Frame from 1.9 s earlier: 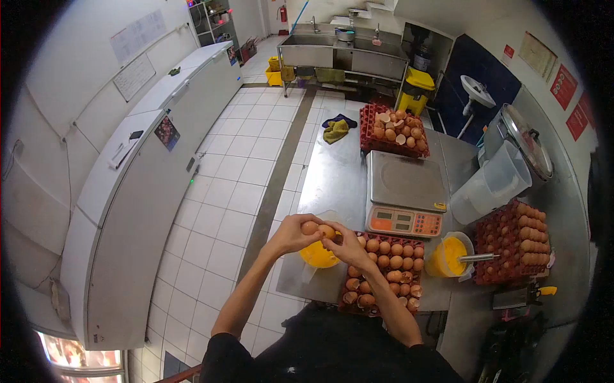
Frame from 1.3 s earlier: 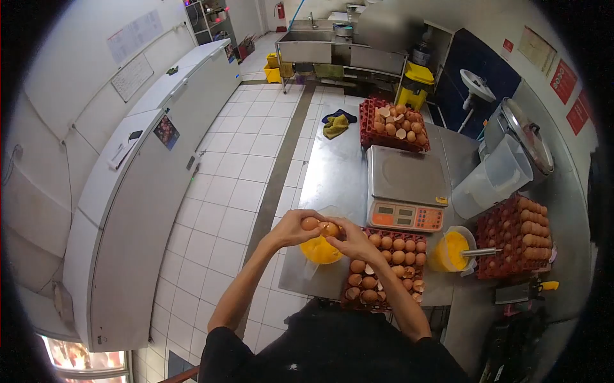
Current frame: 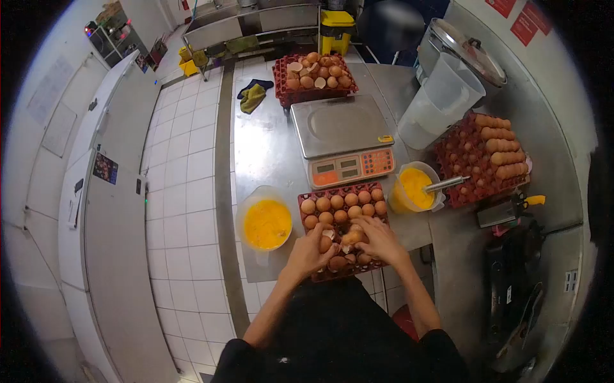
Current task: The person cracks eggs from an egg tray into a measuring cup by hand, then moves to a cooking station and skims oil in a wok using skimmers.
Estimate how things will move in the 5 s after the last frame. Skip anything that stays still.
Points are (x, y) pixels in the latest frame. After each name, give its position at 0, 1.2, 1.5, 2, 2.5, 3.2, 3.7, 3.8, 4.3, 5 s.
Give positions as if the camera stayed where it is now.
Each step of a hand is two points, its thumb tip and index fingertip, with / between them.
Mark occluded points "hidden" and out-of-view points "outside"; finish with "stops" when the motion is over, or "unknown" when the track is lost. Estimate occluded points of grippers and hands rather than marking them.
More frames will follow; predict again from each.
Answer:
brown egg: hidden (283, 230) (253, 223) (243, 215) (250, 226) (249, 224) (239, 219) (236, 218) (227, 221) (252, 243)
brown egg: hidden (335, 218) (299, 207) (272, 208) (267, 217) (262, 217) (253, 212) (250, 212) (246, 201) (305, 223)
left hand: (334, 247)/(328, 233) (294, 233)/(283, 216) (273, 225)/(248, 209) (258, 217)/(239, 205) (259, 226)/(252, 205) (260, 227)/(255, 212) (251, 221)/(244, 207) (248, 221)/(242, 207) (239, 221)/(236, 204) (264, 241)/(249, 229)
right hand: (357, 240)/(355, 221) (340, 207)/(328, 210) (308, 195)/(292, 198) (277, 194)/(263, 196) (268, 207)/(263, 210) (260, 225)/(262, 215) (256, 221)/(248, 207) (256, 222)/(246, 207) (267, 211)/(246, 194) (300, 230)/(296, 217)

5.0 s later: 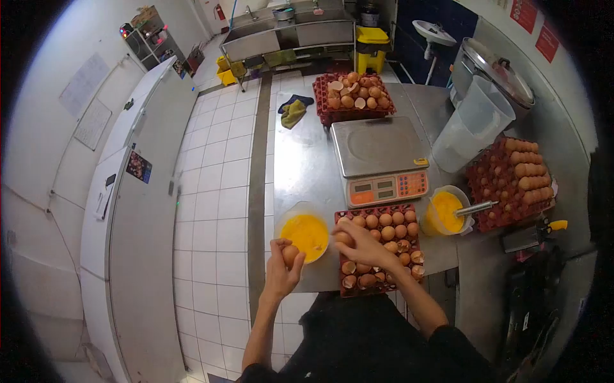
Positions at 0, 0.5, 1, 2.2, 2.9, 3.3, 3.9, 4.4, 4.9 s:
brown egg: (290, 255) (279, 256) (290, 235) (292, 238) (299, 239) (294, 240) (290, 239) (308, 238) (402, 249)
brown egg: (342, 239) (394, 248) (387, 243) hidden hidden hidden hidden hidden hidden
left hand: (302, 254)/(288, 241) (288, 259)/(283, 245) (296, 235)/(287, 223) (292, 249)/(287, 234) (299, 249)/(294, 236) (295, 251)/(291, 237) (291, 243)/(289, 232) (308, 250)/(305, 234) (404, 254)/(400, 242)
right hand: (337, 246)/(334, 233) (388, 252)/(391, 241) (388, 249)/(390, 241) (298, 242)/(290, 230) (304, 243)/(299, 233) (300, 244)/(295, 233) (298, 244)/(290, 230) (327, 245)/(312, 233) (411, 257)/(409, 240)

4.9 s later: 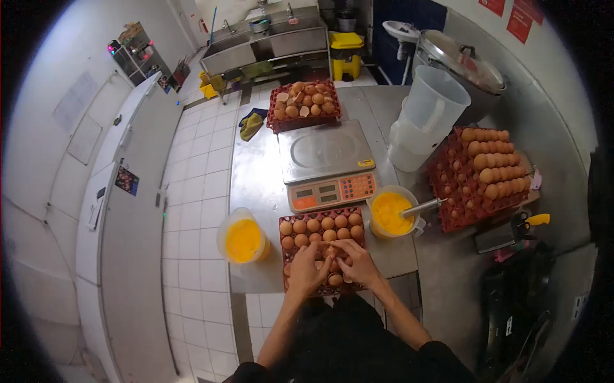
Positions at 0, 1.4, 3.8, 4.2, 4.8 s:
left hand: (329, 257)/(323, 244) outside unknown
right hand: (339, 260)/(334, 243) (225, 354)/(221, 346) unknown

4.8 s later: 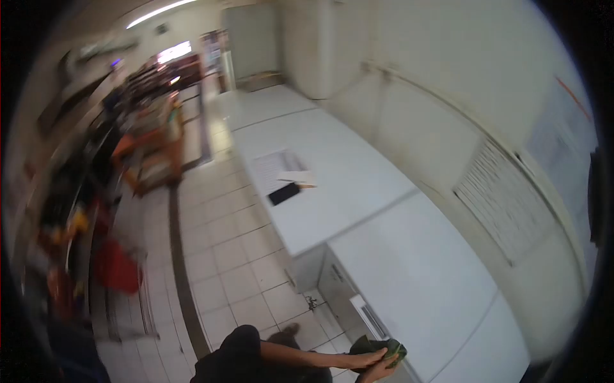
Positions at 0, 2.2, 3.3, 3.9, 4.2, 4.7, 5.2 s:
left hand: (384, 341)/(388, 342) (99, 185)/(100, 189) (86, 159)/(87, 161) (85, 166)/(87, 164) stops
right hand: (395, 352)/(396, 348) (138, 178)/(139, 179) (119, 160)/(120, 161) (114, 147)/(115, 148) (118, 154)/(119, 155) (110, 153)/(111, 154) (101, 150)/(102, 151)

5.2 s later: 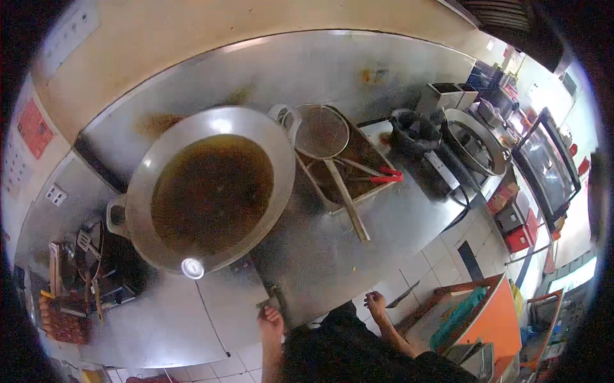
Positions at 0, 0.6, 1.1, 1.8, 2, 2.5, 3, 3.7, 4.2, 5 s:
large wire mesh skimmer: (319, 132) (319, 132) (319, 132) (319, 132) (319, 132) (319, 132) (324, 132) (349, 135) (342, 139) (351, 138)
small fine mesh skimmer: hidden (326, 172) (326, 172) (326, 172) (326, 172) (326, 172) (325, 173) (317, 163) (330, 155) (324, 137)
left hand: (255, 308)/(264, 307) (254, 324)/(258, 322) (266, 305)/(266, 308) (253, 307)/(263, 306) (254, 308)/(263, 306) (279, 278)/(293, 278) (346, 198)/(355, 201) (350, 226)/(357, 238) (355, 219)/(360, 231) (368, 204)/(375, 219)
right hand: (368, 294)/(366, 295) (408, 246)/(403, 249) (429, 272)/(425, 276) (410, 285)/(409, 290) (411, 274)/(408, 279) (385, 229)/(371, 236) (373, 212)/(372, 225) (393, 241)/(393, 248) stops

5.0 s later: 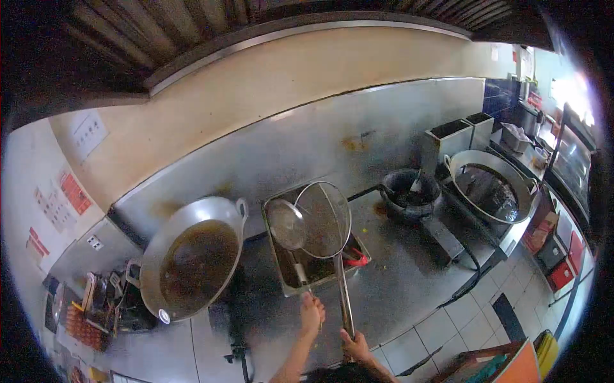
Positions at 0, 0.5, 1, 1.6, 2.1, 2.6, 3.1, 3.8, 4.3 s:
large wire mesh skimmer: (322, 219) (315, 223) (317, 222) (318, 221) (320, 220) (303, 212) (294, 215) stops
small fine mesh skimmer: (286, 224) (302, 225) (288, 238) (286, 235) (302, 238) (294, 225) (144, 242) (188, 266) (216, 255)
left hand: (307, 293)/(316, 307) (306, 301)/(316, 315) (303, 300)/(311, 313) (304, 294)/(314, 308) (304, 298)/(309, 311) (292, 318)/(305, 323) (135, 297)/(132, 287) (154, 305)/(163, 295) (177, 283)/(180, 286)
right hand: (340, 331)/(343, 338) (340, 335)/(346, 340) (343, 336)/(347, 340) (345, 335)/(348, 340) (348, 333)/(351, 338) (353, 284)/(341, 294) (389, 323)/(387, 325) (362, 343)/(363, 347) (362, 341)/(363, 345)

